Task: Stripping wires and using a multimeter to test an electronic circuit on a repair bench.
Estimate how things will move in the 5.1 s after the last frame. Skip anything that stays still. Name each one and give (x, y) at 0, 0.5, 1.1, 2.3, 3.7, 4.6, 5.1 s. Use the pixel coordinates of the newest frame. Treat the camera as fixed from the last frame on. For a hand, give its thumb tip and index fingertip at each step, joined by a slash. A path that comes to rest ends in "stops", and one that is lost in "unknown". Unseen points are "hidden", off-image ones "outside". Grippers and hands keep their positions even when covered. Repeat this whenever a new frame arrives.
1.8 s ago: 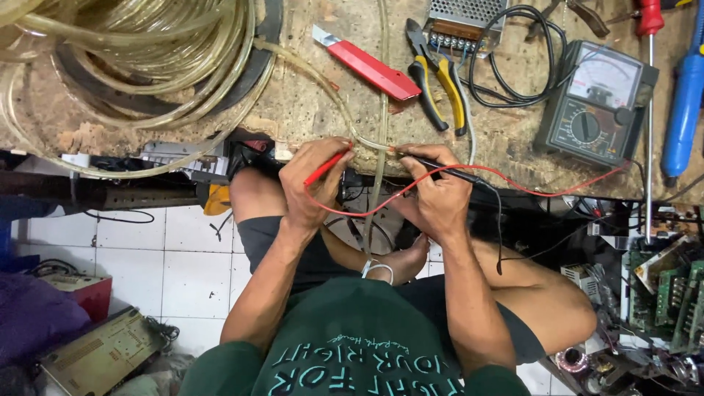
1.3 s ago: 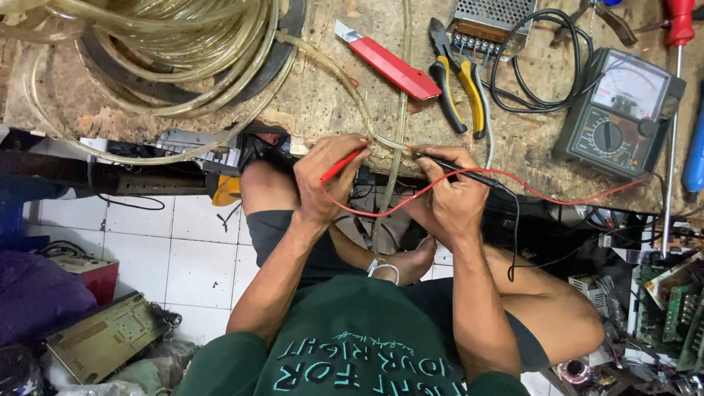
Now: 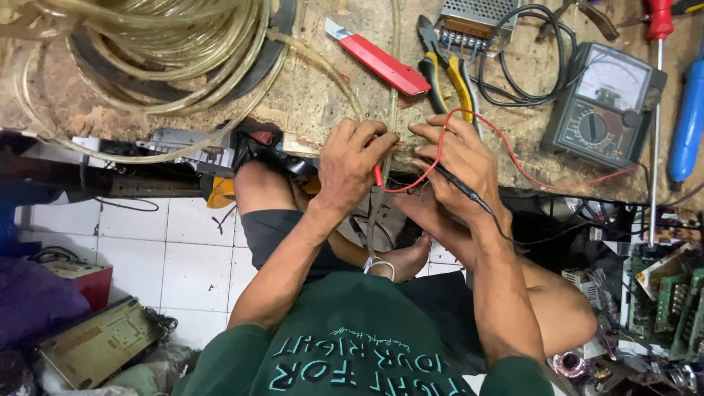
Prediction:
red multimeter probe: (378, 172) (382, 172) (370, 166) (336, 155) stops
black multimeter probe: (455, 183) (449, 171) (448, 160) (448, 152) stops
left hand: (394, 143)/(395, 140) (394, 143)/(394, 139) (386, 148)/(383, 131) (352, 145)/(354, 139) (355, 143)/(356, 140) stops
right hand: (408, 155)/(413, 153) (405, 148)/(407, 148) (404, 144)/(405, 144) (407, 142)/(412, 139) (411, 137)/(412, 138) stops

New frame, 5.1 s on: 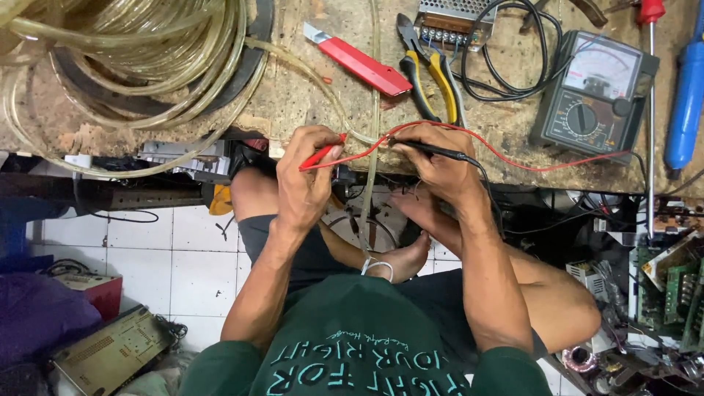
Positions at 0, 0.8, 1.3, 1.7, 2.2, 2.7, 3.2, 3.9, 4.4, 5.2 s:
red multimeter probe: (321, 154) (371, 66) (361, 42) stops
black multimeter probe: (436, 150) (440, 146) (512, 166) (432, 248) hidden hidden hidden hidden hidden hidden
yellow and black cutting pliers: (424, 66) (424, 66) (424, 66) (424, 66) (424, 66) (432, 79) (489, 168) (450, 302) (430, 305) (384, 177)
coiled clear rope light: (333, 99) (309, 70) (326, 91) (316, 88) (318, 88) (317, 87) (315, 84) (307, 80) stops
left hand: (337, 145)/(339, 142) (380, 79)/(381, 60) (372, 143)/(375, 136) (364, 139)/(372, 133) (365, 142)/(370, 137) (364, 141)/(367, 137) (362, 137)/(370, 125) (359, 119)/(371, 114) (359, 114)/(371, 112) (356, 112)/(364, 103)
right hand: (394, 140)/(394, 137) (395, 143)/(396, 137) (457, 144)/(461, 139) (422, 255)/(430, 258) (426, 128)/(435, 122) (451, 107)/(457, 83) (494, 156)/(500, 146) (476, 294)/(472, 279) (440, 306)/(435, 292) (425, 171)/(402, 171)

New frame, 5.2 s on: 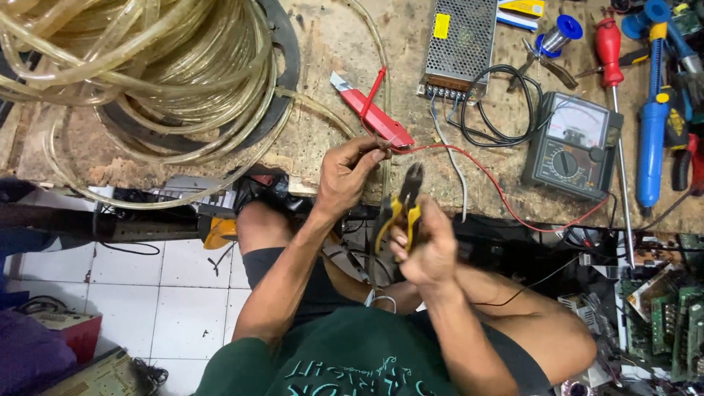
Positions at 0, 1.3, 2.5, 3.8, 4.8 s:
yellow and black cutting pliers: (401, 211) (406, 190) (405, 193) (408, 210) (400, 214)
left hand: (380, 154)/(387, 146) (378, 155)/(384, 147) (380, 160)/(385, 153) (385, 174)/(390, 171) (377, 171)/(384, 166)
right hand: (440, 206)/(418, 206) (397, 200)/(409, 199) (395, 210)/(405, 205) (393, 214)/(409, 223) (388, 228)/(402, 228)

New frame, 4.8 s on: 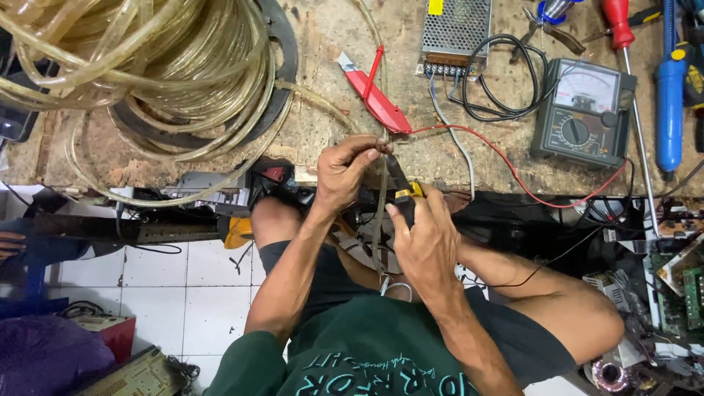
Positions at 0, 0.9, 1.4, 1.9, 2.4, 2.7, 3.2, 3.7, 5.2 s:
red multimeter probe: (373, 74) (373, 74) (373, 74) (373, 74) (373, 74) (373, 74) (373, 74) (373, 74) (441, 213)
yellow and black cutting pliers: (404, 192) (402, 185) (428, 196) (442, 146) (438, 150) (436, 152) (442, 150) (604, 143) (647, 141)
coiled clear rope light: (341, 118) (340, 115) (338, 114) (339, 115) (345, 121) (358, 117) (354, 125) (328, 128) (328, 128)
clear rope light with white tie: (384, 178) (384, 178) (384, 178) (384, 178) (384, 178) (384, 178) (384, 178) (385, 159) (406, 148)
left hand: (377, 151)/(383, 145) (379, 151)/(384, 147) (374, 146)/(384, 142) (374, 142)/(386, 141) (381, 152)/(393, 150) (388, 156)/(395, 151) (372, 175)/(380, 164) (384, 263)/(385, 250) (421, 214)/(426, 213)
right hand: (392, 207)/(406, 207) (388, 193)/(407, 202) (402, 211)/(415, 221) (422, 155)/(443, 135) (401, 148)/(412, 152) (440, 125)/(445, 149) (437, 164)/(451, 147) (585, 145)/(598, 142) (468, 268)/(466, 231)

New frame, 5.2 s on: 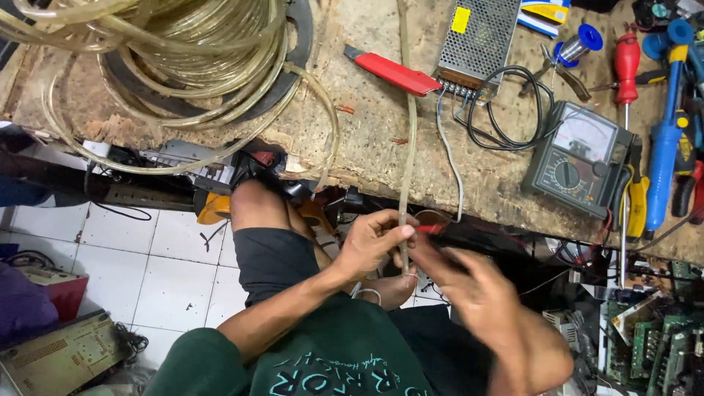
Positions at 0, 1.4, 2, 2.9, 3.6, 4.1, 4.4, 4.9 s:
red utility knife: (394, 73) (415, 37) stops
clear rope light with white tie: (410, 160) (335, 162) (445, 113) (387, 105) (403, 127) (411, 143) (421, 150) (422, 162)
left hand: (411, 228)/(416, 227) (419, 29)/(419, 25) (290, 134)/(300, 125) (368, 83)/(375, 72) (393, 129)/(392, 125) (397, 141)/(401, 132) (406, 144)/(399, 141) (405, 148)/(392, 152)
right hand: (445, 289)/(450, 252) (383, 289)/(369, 259) (470, 207)/(479, 179) (427, 127)/(419, 110) (415, 159)/(430, 126) (420, 158)/(421, 155) (419, 170)/(423, 174) (445, 166)/(450, 156)

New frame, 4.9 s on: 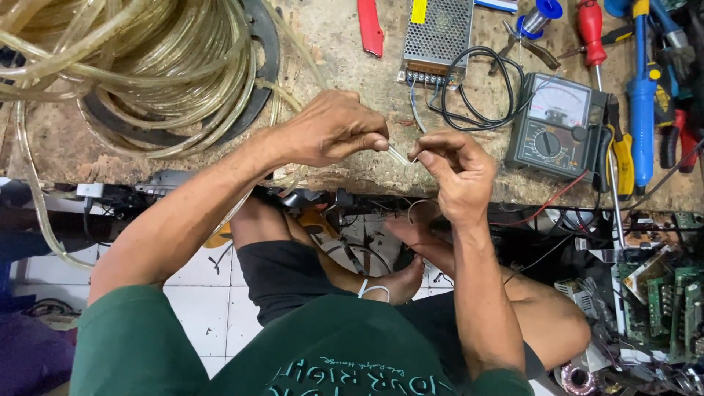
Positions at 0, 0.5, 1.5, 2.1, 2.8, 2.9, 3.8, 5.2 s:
clear rope light with white tie: (394, 152) (399, 145) (400, 146) (386, 130) (378, 123) (378, 124) (373, 145) (390, 122)
left hand: (379, 142)/(368, 148) (387, 134)/(374, 144) (385, 133)/(367, 144) (382, 122)/(362, 122) (371, 126)/(381, 109) (370, 126)/(379, 112) (362, 142)/(367, 139) (381, 111)/(372, 116)
right hand: (419, 153)/(423, 142) (459, 145)/(461, 137) (417, 156)/(416, 162) (433, 168)/(434, 162) (430, 169)/(432, 163) (431, 169)/(432, 163) (390, 136)/(389, 132) (414, 140)/(418, 132)

